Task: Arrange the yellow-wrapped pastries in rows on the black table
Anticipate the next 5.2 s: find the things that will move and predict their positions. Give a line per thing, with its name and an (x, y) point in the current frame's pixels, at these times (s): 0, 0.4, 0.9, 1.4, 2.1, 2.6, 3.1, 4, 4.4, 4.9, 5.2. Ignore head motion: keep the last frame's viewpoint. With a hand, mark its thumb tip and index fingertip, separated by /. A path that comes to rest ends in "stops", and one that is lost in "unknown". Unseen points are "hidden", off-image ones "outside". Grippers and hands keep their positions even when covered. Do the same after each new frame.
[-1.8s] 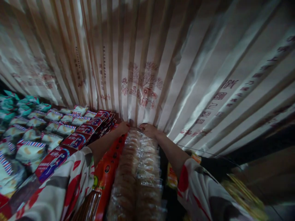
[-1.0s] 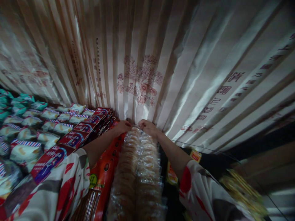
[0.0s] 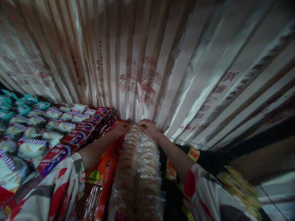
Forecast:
left hand: (131, 128)/(130, 131) (129, 126)/(127, 131) (129, 133)/(130, 133) (128, 138)/(127, 139) (127, 136)/(123, 139) (128, 140)/(129, 140) (127, 145)/(125, 146) (127, 152)/(126, 152) (126, 148)/(122, 149) (123, 154)/(123, 154) (124, 152)/(122, 152)
right hand: (139, 127)/(138, 127) (139, 130)/(139, 132) (138, 132)/(138, 132) (138, 133)/(138, 135) (140, 138)/(140, 140) (138, 141)/(138, 139) (138, 141)/(139, 144) (138, 146)/(138, 146) (133, 151)/(133, 152) (134, 152)/(133, 152) (136, 157)/(135, 157)

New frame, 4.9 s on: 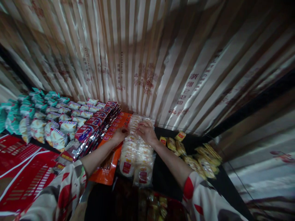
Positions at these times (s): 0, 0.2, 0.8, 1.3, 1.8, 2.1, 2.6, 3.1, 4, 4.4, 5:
left hand: (129, 133)/(129, 133) (129, 131)/(128, 132) (126, 137)/(126, 138) (126, 134)/(125, 134) (126, 142)/(125, 143) (127, 143)/(126, 143) (125, 144)/(127, 142) (126, 147)/(128, 147) (124, 146)/(124, 144) unknown
right hand: (137, 131)/(136, 131) (138, 135)/(137, 135) (137, 134)/(137, 134) (136, 139)/(137, 139) (137, 138)/(137, 138) (137, 140)/(137, 139) (135, 144)/(135, 145) (135, 141)/(134, 143) (136, 146)/(135, 148) (135, 147)/(134, 146) (131, 154)/(130, 155)

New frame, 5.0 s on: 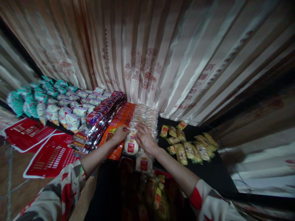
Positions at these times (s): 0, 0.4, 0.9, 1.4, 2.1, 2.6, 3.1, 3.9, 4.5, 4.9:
left hand: (129, 131)/(128, 130) (132, 142)/(133, 142) (135, 143)/(136, 145) (150, 108)/(152, 108) (150, 106)/(151, 107) (151, 107)/(152, 106) (151, 106)/(152, 107) (150, 108)/(150, 108) (152, 107)/(152, 107) (150, 111)/(150, 110)
right hand: (136, 137)/(136, 138) (139, 135)/(136, 133) (157, 127)/(155, 125) (161, 111)/(158, 111) (159, 110)/(157, 109) (160, 107)/(159, 109) (159, 110)/(159, 112) (157, 112)/(157, 115) (158, 111)/(157, 113) (158, 111)/(158, 113)

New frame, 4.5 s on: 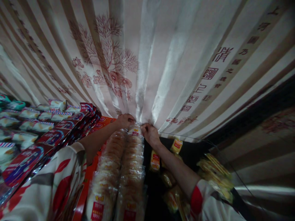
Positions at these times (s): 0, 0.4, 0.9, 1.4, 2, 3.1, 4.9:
left hand: (134, 122)/(134, 121) (132, 127)/(132, 125) (132, 128)/(132, 126) (133, 133)/(131, 130) (131, 134)/(130, 133) (130, 136)/(131, 135) (130, 144)/(130, 142)
right hand: (143, 127)/(142, 130) (142, 127)/(143, 129) (140, 136)/(142, 138) (142, 133)/(142, 135) (139, 141)/(141, 141) (139, 145)/(139, 145) (139, 148)/(138, 150)

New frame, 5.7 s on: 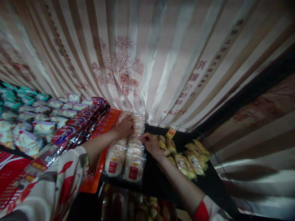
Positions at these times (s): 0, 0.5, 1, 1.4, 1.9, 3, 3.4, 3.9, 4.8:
left hand: (133, 130)/(133, 130) (134, 134)/(134, 133) (134, 133)/(134, 134) (134, 136)/(133, 134) (132, 138)/(133, 137) (132, 142)/(132, 140) (133, 141)/(133, 140) (131, 147)/(130, 145) (133, 201)/(138, 190)
right hand: (141, 137)/(141, 139) (142, 135)/(142, 138) (141, 141)/(142, 143) (143, 139)/(142, 141) (141, 144)/(143, 145) (141, 152)/(142, 154) (142, 149)/(140, 150) (142, 154)/(145, 155) (140, 157)/(140, 156)

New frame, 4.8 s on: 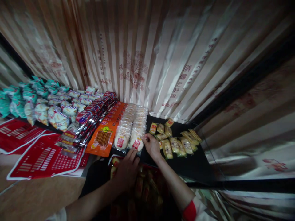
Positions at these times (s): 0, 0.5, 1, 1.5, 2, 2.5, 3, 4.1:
clear-wrapped round rice cracker packet with red label: hidden hidden (123, 170) (125, 178) (134, 155) (135, 147) stops
left hand: (136, 163)/(140, 158) (135, 166)/(138, 162) (119, 181)/(118, 169) (121, 184)/(120, 176) (126, 169)/(128, 156) (128, 159)/(130, 149) (128, 162)/(131, 149) (126, 151)/(122, 139)
right hand: (143, 137)/(143, 137) (137, 152)/(135, 148) (128, 178)/(128, 170) (129, 182)/(128, 180) (139, 161)/(139, 161) (140, 150)/(140, 150) (140, 150)/(142, 147) (136, 150)/(142, 140)

